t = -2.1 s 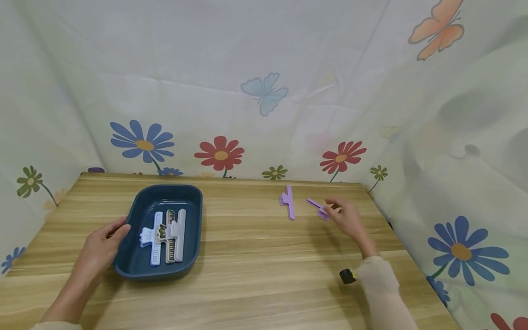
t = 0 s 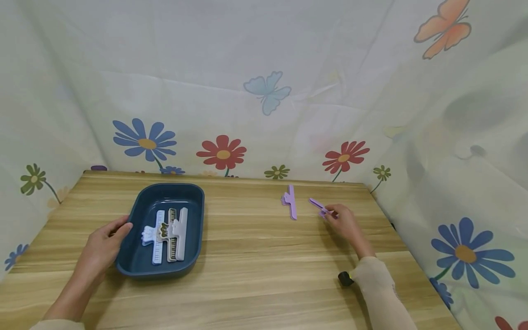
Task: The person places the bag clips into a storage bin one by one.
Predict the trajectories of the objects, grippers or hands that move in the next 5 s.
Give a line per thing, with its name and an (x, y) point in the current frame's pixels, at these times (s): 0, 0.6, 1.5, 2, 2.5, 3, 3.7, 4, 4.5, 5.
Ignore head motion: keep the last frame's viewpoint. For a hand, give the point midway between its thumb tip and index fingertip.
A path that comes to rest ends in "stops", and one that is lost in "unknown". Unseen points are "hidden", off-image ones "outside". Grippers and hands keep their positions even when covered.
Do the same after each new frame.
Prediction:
purple bag clip: (322, 208) (321, 209) (323, 212) (322, 212) (323, 212) (329, 219) (332, 216) (334, 211) (338, 207) (342, 205)
right hand: (319, 210) (316, 211) (319, 215) (320, 214) (319, 214) (321, 214) (324, 208) (328, 203) (331, 200) (336, 197)

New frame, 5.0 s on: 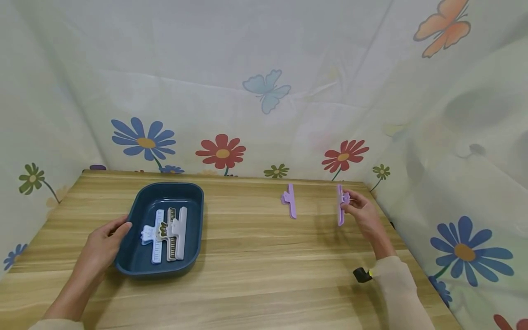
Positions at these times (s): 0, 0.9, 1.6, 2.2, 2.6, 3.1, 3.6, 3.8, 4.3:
purple bag clip: (342, 204) (333, 202) (320, 202) (306, 200) (295, 199) (280, 198) (267, 198) (261, 199) (244, 199)
right hand: (335, 197) (327, 195) (313, 194) (299, 193) (288, 192) (275, 191) (261, 190) (256, 189) (239, 190)

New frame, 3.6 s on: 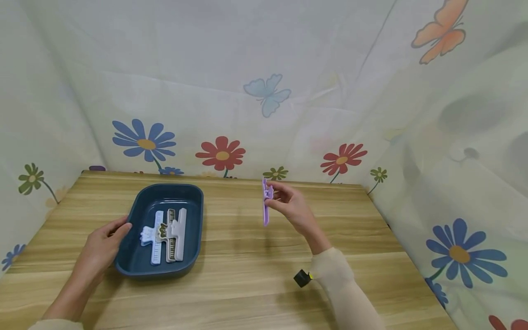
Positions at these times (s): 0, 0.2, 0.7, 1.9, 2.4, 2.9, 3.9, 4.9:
purple bag clip: (266, 200) (261, 201) (244, 201) (210, 204) (197, 206) (191, 202) (190, 215) (187, 227)
right hand: (261, 192) (255, 191) (239, 192) (206, 196) (193, 195) (188, 191) (187, 204) (184, 216)

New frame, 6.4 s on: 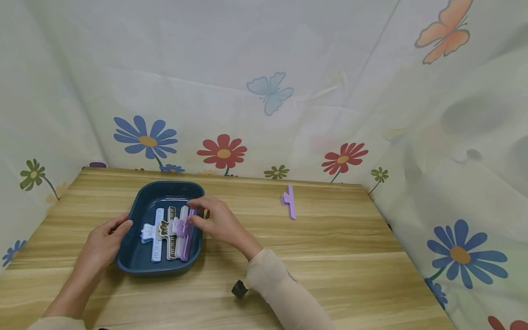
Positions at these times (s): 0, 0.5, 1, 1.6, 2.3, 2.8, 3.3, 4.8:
right hand: (186, 210) (188, 206) (202, 201) (224, 197) (251, 196) (266, 197) (283, 196) (300, 196)

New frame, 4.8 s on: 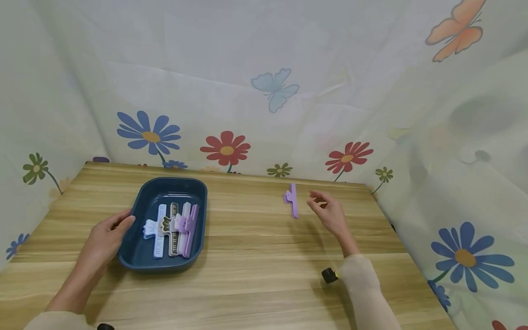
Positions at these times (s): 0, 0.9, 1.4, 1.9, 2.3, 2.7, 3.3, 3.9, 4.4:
right hand: (303, 195) (295, 193) (291, 191) (286, 192) (282, 193) (280, 194) (280, 194) (283, 190) (286, 185)

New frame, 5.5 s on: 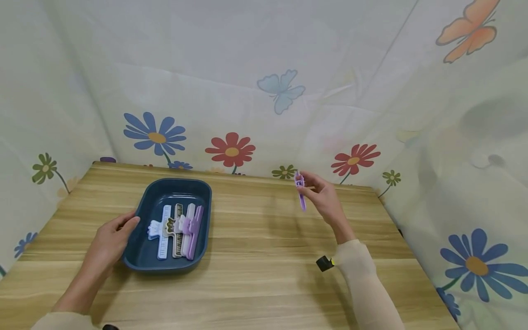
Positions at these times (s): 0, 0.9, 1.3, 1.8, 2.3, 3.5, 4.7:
purple bag clip: (301, 190) (286, 196) (277, 200) (269, 203) (259, 206) (230, 214) (194, 217)
right hand: (293, 180) (278, 186) (269, 189) (261, 193) (250, 196) (221, 201) (188, 204)

